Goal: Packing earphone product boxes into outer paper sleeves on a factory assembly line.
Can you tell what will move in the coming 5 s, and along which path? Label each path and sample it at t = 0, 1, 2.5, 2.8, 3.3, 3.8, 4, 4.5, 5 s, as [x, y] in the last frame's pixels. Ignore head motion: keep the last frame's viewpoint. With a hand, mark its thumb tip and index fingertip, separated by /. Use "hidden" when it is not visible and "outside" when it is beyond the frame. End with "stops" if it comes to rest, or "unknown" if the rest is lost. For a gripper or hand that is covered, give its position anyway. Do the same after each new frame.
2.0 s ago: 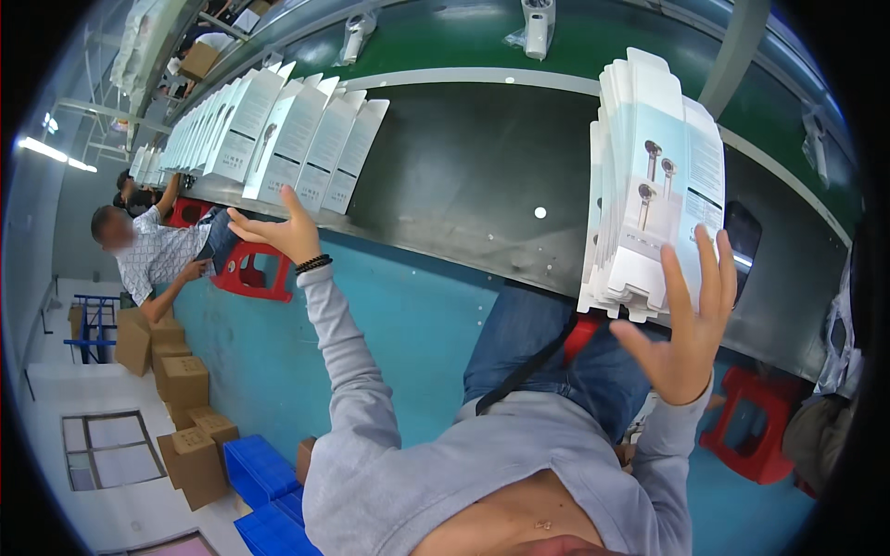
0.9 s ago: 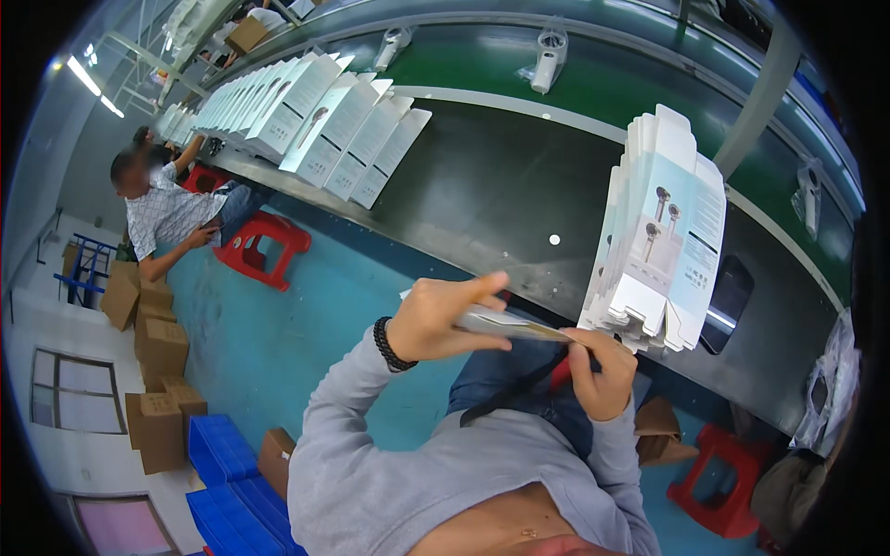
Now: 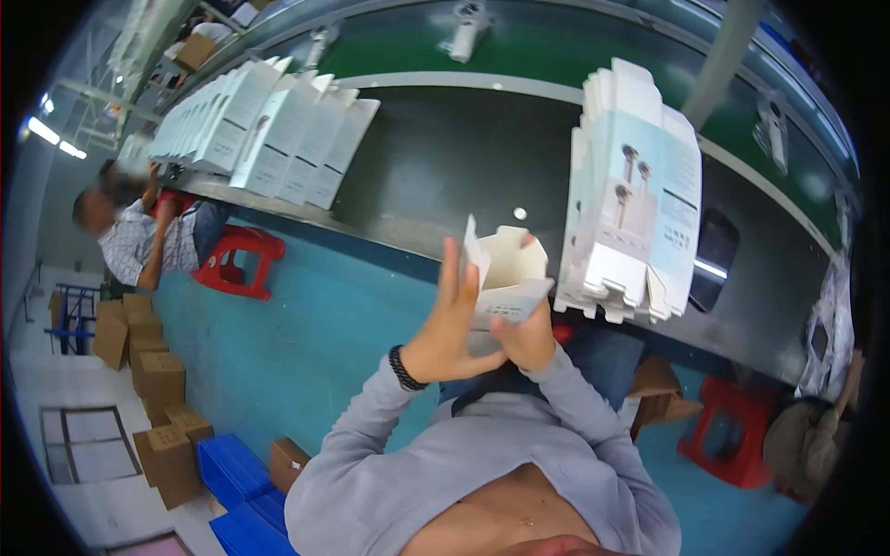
light blue and white product box: [506, 278] [485, 311] [251, 111] stops
light blue and white product box: [644, 195] [644, 195] [648, 188] [591, 212] [462, 321] [465, 311] [472, 267] [501, 297] [488, 311]
left hand: [507, 352]/[468, 255] [515, 374]/[465, 303] [237, 148]/[194, 168] [415, 260]/[297, 235] [457, 322]/[462, 262] [435, 345]/[479, 237] [481, 339]/[453, 240] [504, 339]/[506, 281] [504, 343]/[474, 303]
right hand: [490, 336]/[518, 245] [492, 312]/[502, 281] [618, 308]/[638, 263] [667, 379]/[659, 313] [535, 333]/[541, 294] [495, 328]/[492, 295] [515, 347]/[542, 252] [494, 338]/[524, 264] [502, 314]/[504, 301]

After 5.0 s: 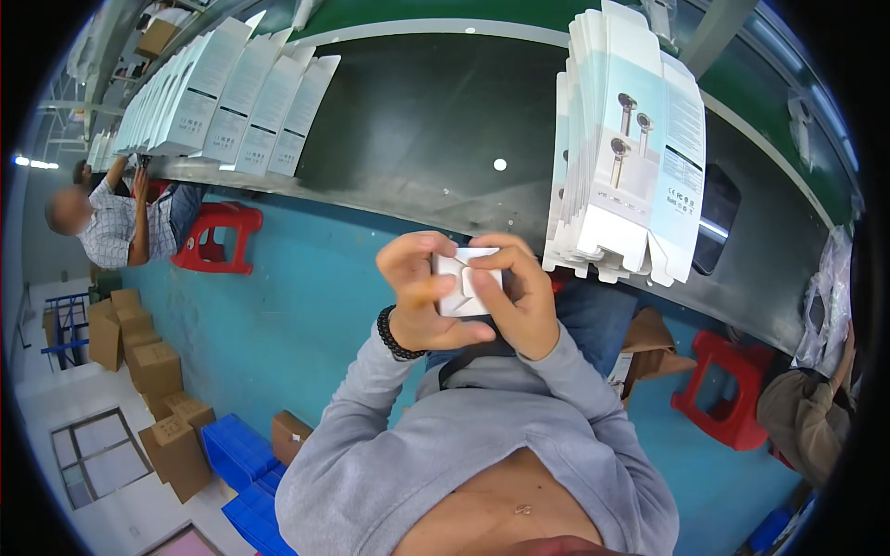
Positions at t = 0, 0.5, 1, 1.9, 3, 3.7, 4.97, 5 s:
light blue and white product box: [466, 281] [459, 276] [310, 168] [309, 122] [322, 111] stops
light blue and white product box: [647, 150] [647, 150] [647, 150] [645, 138] [462, 276] [475, 265] [501, 270] [502, 270]
left hand: [488, 312]/[449, 272] [504, 348]/[449, 267] [256, 241]/[191, 223] [302, 159]/[245, 174] [474, 321]/[506, 269] [450, 313]/[443, 234] [494, 281]/[428, 201] [494, 285]/[433, 207]
right hand: [483, 278]/[485, 263] [477, 294]/[484, 228] [481, 350]/[476, 278] [624, 300]/[652, 237] [554, 328]/[543, 315] [477, 311]/[477, 271] [514, 284]/[532, 240] [516, 287]/[535, 240]

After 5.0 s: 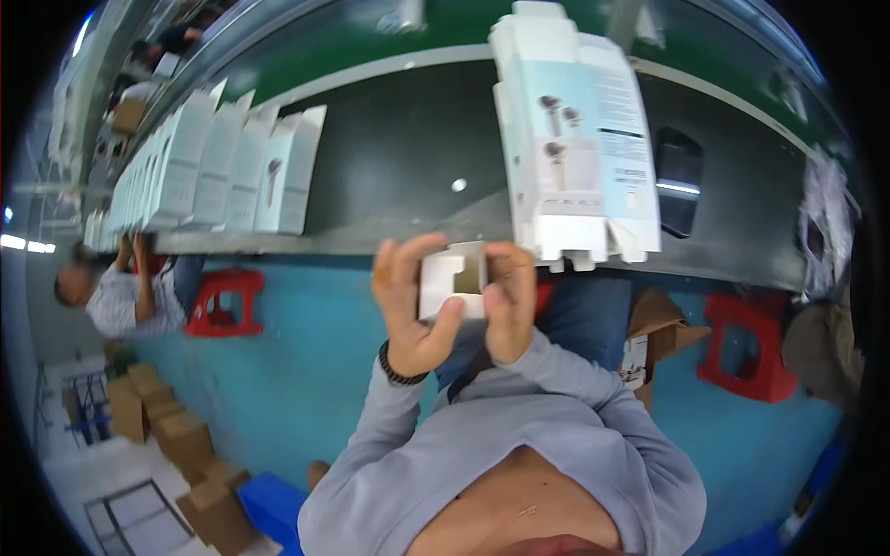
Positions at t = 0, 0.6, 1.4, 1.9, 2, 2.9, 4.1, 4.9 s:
light blue and white product box: [453, 282] [426, 298] [269, 255] [241, 181] stops
light blue and white product box: [584, 142] [584, 142] [584, 142] [575, 137] [584, 140] [597, 149] [447, 297] [451, 299]
left hand: [456, 299]/[381, 243] [464, 327]/[369, 302] [260, 319]/[194, 285] [254, 221]/[213, 234] [256, 224]/[214, 236] [311, 213]/[278, 178] [410, 358]/[419, 282] [467, 381]/[454, 286]
right hand: [476, 296]/[484, 249] [447, 302]/[444, 292] [451, 351]/[443, 278] [583, 320]/[625, 237] [589, 267]/[627, 186] [625, 284]/[635, 253] [467, 305]/[459, 303] [443, 358]/[462, 253]

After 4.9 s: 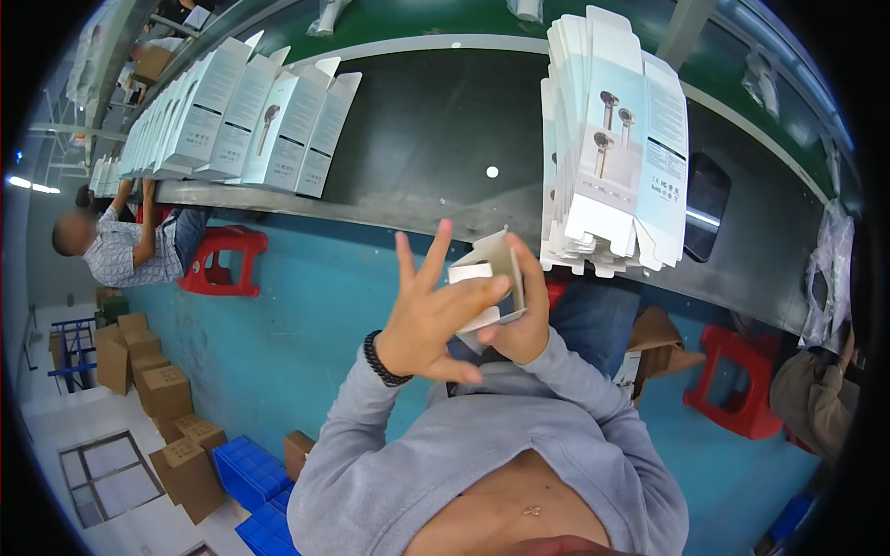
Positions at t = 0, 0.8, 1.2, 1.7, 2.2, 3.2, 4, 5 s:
light blue and white product box: [485, 285] [467, 299] [470, 295] [342, 236] [255, 121] stops
light blue and white product box: [630, 146] [630, 146] [630, 146] [630, 146] [626, 143] [458, 299] [446, 251] [498, 271]
left hand: [490, 372]/[496, 272] [506, 371]/[439, 309] [509, 363]/[442, 280] [284, 307]/[228, 229] [246, 159]/[182, 166] [457, 350]/[493, 252] [449, 271]/[400, 203] [491, 312]/[476, 227]
right hand: [470, 345]/[506, 240] [475, 307]/[473, 277] [476, 301]/[492, 237] [510, 376]/[516, 304] [618, 289]/[631, 210] [540, 295]/[507, 279] [486, 299]/[491, 254] [479, 297]/[509, 215]

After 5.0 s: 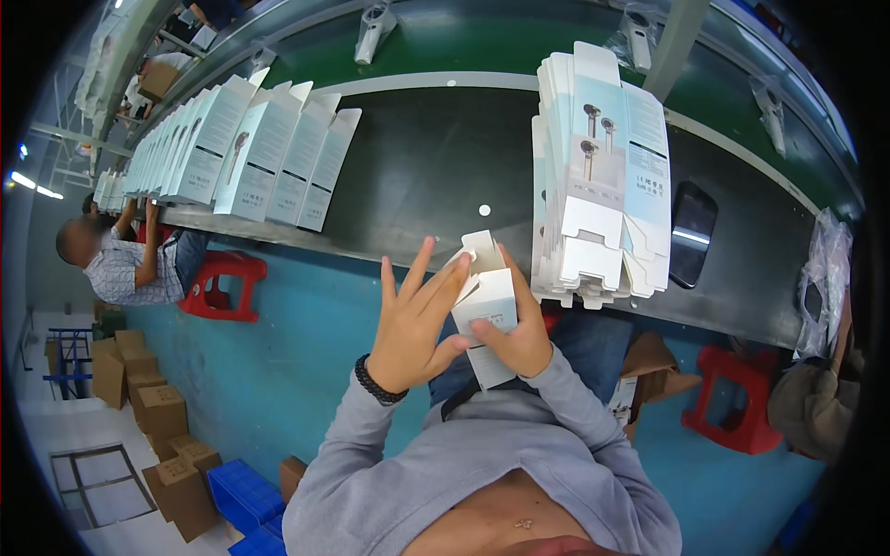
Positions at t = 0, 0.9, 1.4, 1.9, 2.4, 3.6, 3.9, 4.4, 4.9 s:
light blue and white product box: [487, 306] [490, 299] [479, 312] [458, 319] [449, 318] [227, 142] stops
left hand: [480, 344]/[466, 264] [500, 342]/[493, 265] [470, 317]/[444, 285] [493, 393]/[436, 326] [459, 376]/[422, 276] [319, 206]/[218, 199] [508, 300]/[492, 238] [546, 341]/[548, 261] [572, 322]/[579, 233]
right hand: [470, 330]/[498, 251] [503, 323]/[517, 266] [509, 323]/[505, 284] [468, 315]/[475, 288] [442, 368]/[466, 270] [587, 314]/[601, 258] [605, 296]/[610, 263] [609, 308]/[610, 287] [595, 297]/[601, 265]

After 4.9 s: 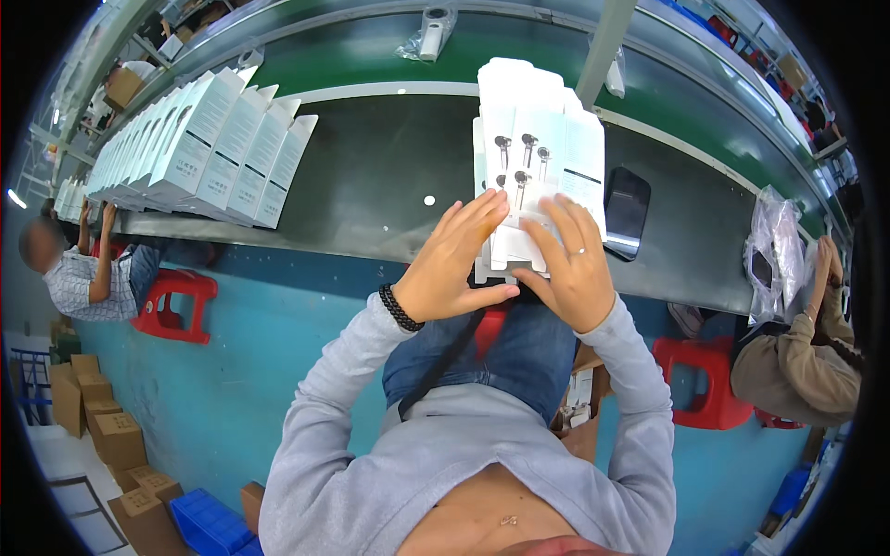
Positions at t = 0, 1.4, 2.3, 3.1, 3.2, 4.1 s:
light blue and white product box: [548, 174] [377, 308] [404, 275] [393, 275] [389, 278] [349, 298]
left hand: [512, 291]/[510, 204] [372, 327]/[330, 253] [411, 317]/[385, 246] [396, 277]/[381, 256] [397, 285]/[374, 256] [359, 354]/[319, 257]
right hand: [531, 267]/[533, 233] [399, 336]/[404, 301] [397, 301]/[415, 234] [414, 274]/[416, 245] [407, 274]/[403, 260] [381, 342]/[362, 272]

